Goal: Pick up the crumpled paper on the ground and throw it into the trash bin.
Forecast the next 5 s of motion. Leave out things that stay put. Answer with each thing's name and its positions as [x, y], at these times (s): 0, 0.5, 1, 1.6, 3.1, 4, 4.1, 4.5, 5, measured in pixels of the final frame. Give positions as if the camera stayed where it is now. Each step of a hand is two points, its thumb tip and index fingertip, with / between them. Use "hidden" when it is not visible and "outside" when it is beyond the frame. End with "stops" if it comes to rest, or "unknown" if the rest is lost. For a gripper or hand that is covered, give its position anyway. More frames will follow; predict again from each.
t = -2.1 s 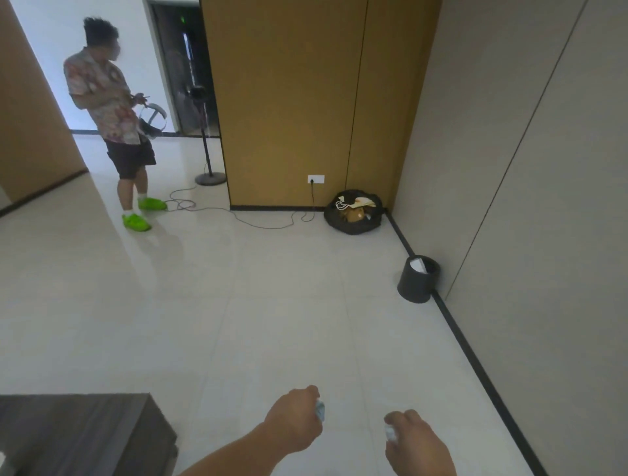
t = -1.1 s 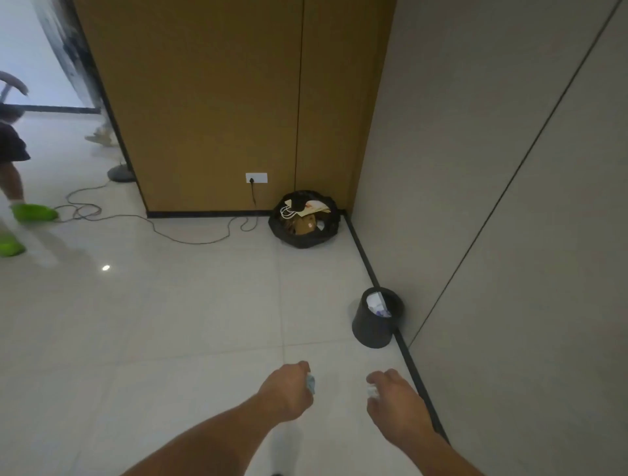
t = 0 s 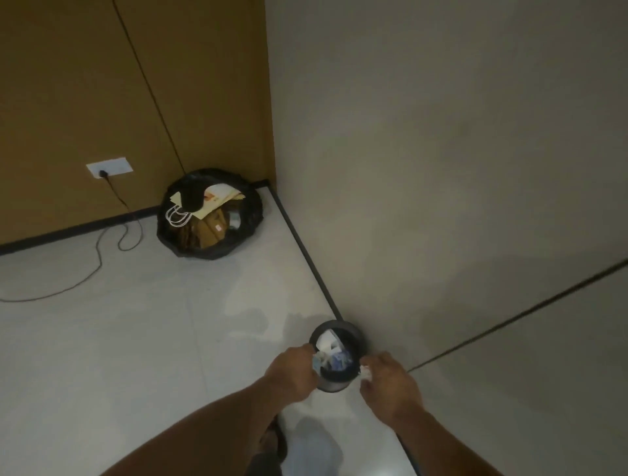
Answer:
crumpled blue-green paper cup: [319, 362] [331, 340] [324, 347] hidden hidden hidden hidden hidden hidden
crumpled white paper cup: [365, 372] [351, 346] [334, 350] hidden hidden hidden hidden hidden hidden
left hand: [317, 369]/[315, 357] [332, 342]/[329, 340] [328, 358]/[324, 346] [344, 339]/[346, 311] unknown
right hand: [361, 377]/[359, 356] [348, 345]/[350, 343] [345, 357]/[352, 345] [374, 346]/[394, 329] unknown

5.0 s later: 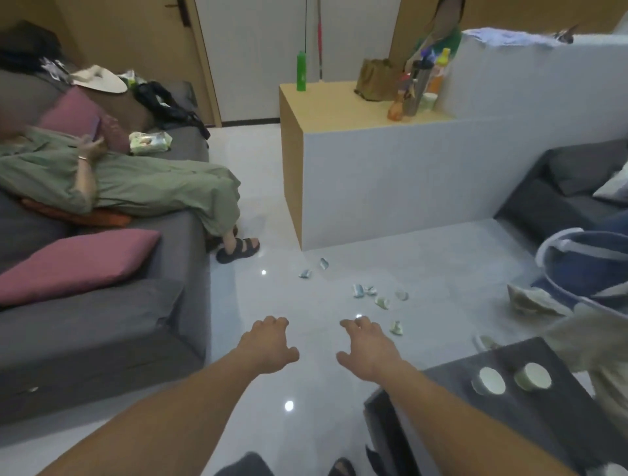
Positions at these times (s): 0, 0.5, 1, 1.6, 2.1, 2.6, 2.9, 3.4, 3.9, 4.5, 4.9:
flattened blue and white paper cup: [324, 263] [324, 263] [324, 263] [324, 263] [316, 274] [299, 280] [293, 288] [307, 243] [321, 212] [399, 270] [443, 381]
crumpled blue and white paper cup: [306, 274] [306, 274] [306, 274] [306, 274] [306, 274] [306, 274] [305, 284] [322, 247] [340, 220] [399, 306] [432, 425]
left hand: [297, 349]/[285, 319] [304, 246]/[297, 236] [312, 227]/[304, 225] [313, 271]/[306, 270] [314, 274]/[307, 275] [298, 279]/[295, 278] [294, 288]/[290, 286] [308, 242]/[306, 242] [322, 211]/[323, 211] [397, 269]/[402, 270] [440, 379]/[446, 383]
right hand: [338, 350]/[343, 318] [333, 256]/[338, 241] [336, 237]/[337, 230] [323, 269]/[324, 257] [315, 282]/[314, 268] [307, 280]/[305, 265] [308, 284]/[303, 280] [322, 249]/[321, 242] [338, 221]/[343, 216] [392, 308]/[411, 305] [420, 420]/[449, 433]

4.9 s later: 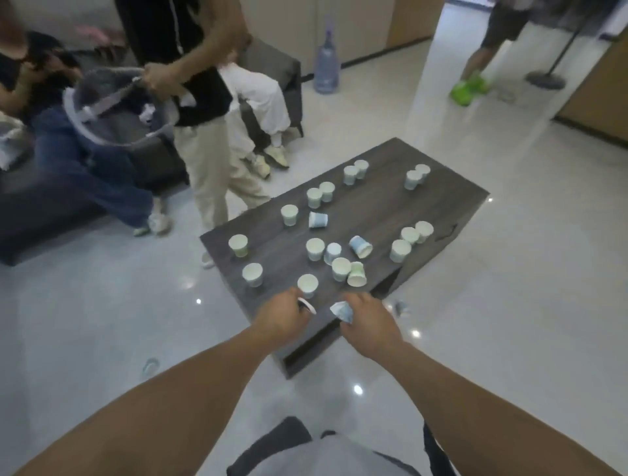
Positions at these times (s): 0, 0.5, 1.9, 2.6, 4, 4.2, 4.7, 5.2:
flattened blue and white paper cup: [306, 305] [464, 288] outside outside outside hidden hidden hidden
crumpled blue and white paper cup: [341, 311] [499, 321] outside outside outside outside hidden hidden
left hand: [305, 308]/[305, 303] [461, 290]/[457, 283] outside outside outside outside outside outside
right hand: [344, 321]/[340, 298] [501, 328]/[503, 304] outside outside outside outside outside outside

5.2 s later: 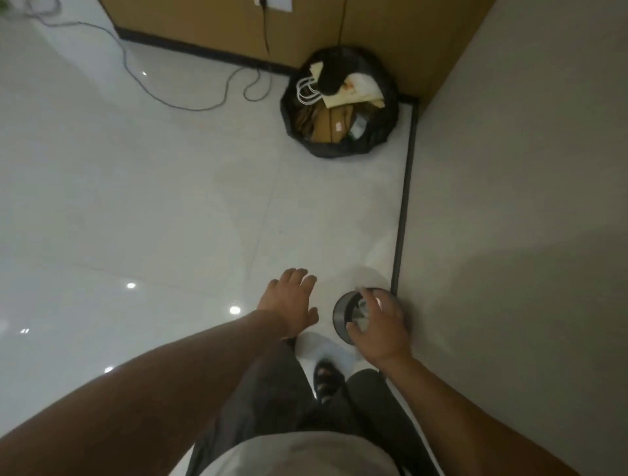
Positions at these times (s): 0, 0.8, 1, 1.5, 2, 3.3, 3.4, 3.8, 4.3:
left hand: [317, 306]/[313, 271] outside outside outside unknown
right hand: [346, 321]/[361, 288] outside outside outside unknown

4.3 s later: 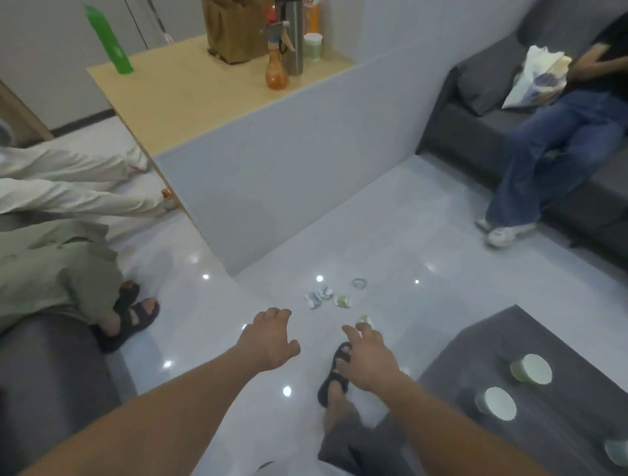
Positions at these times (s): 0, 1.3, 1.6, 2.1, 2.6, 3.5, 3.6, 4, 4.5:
crushed light blue paper cup: [313, 299] [313, 299] [308, 303] [309, 296] [302, 289] [356, 273] [366, 302] outside outside
torn crumpled blue and white paper cup: [327, 292] [327, 292] [327, 292] [327, 292] [318, 289] [378, 318] [380, 352] outside outside
left hand: [297, 340]/[287, 308] [305, 301]/[300, 293] [306, 302]/[300, 295] [307, 295]/[306, 288] [301, 289]/[300, 280] [358, 265]/[379, 260] [367, 293]/[394, 292] outside outside
right hand: [339, 360]/[345, 325] [316, 310]/[311, 292] [312, 308]/[313, 298] [321, 303]/[323, 285] [319, 294]/[318, 286] [369, 320]/[383, 316] [369, 352]/[387, 349] outside outside

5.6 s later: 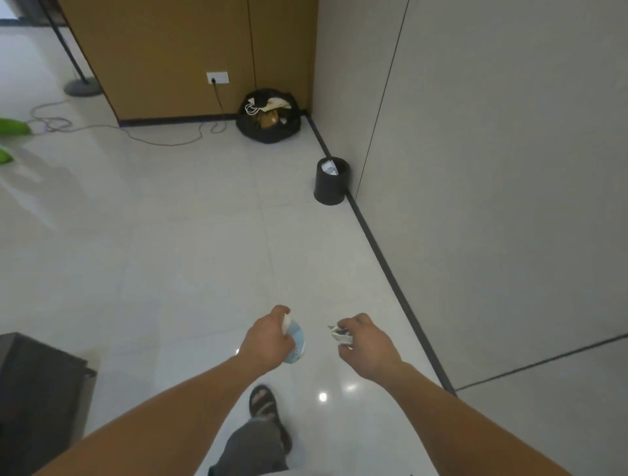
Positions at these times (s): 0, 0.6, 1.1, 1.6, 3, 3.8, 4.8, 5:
crushed light blue paper cup: [293, 340] [312, 191] [338, 126] [330, 115] hidden hidden hidden hidden
torn crumpled blue and white paper cup: [341, 335] [348, 195] [359, 130] [347, 120] hidden hidden hidden hidden
left hand: [287, 335]/[287, 308] [308, 186]/[308, 176] [336, 123]/[333, 117] [331, 115]/[328, 113] [315, 120]/[307, 118] [293, 118]/[275, 121] [259, 247]/[249, 276] [237, 276]/[230, 310]
right hand: [342, 344]/[339, 323] [348, 198]/[346, 192] [360, 132]/[358, 129] [346, 120]/[346, 120] [327, 123]/[329, 121] [295, 110]/[280, 107] [244, 234]/[218, 250] [218, 263]/[191, 286]

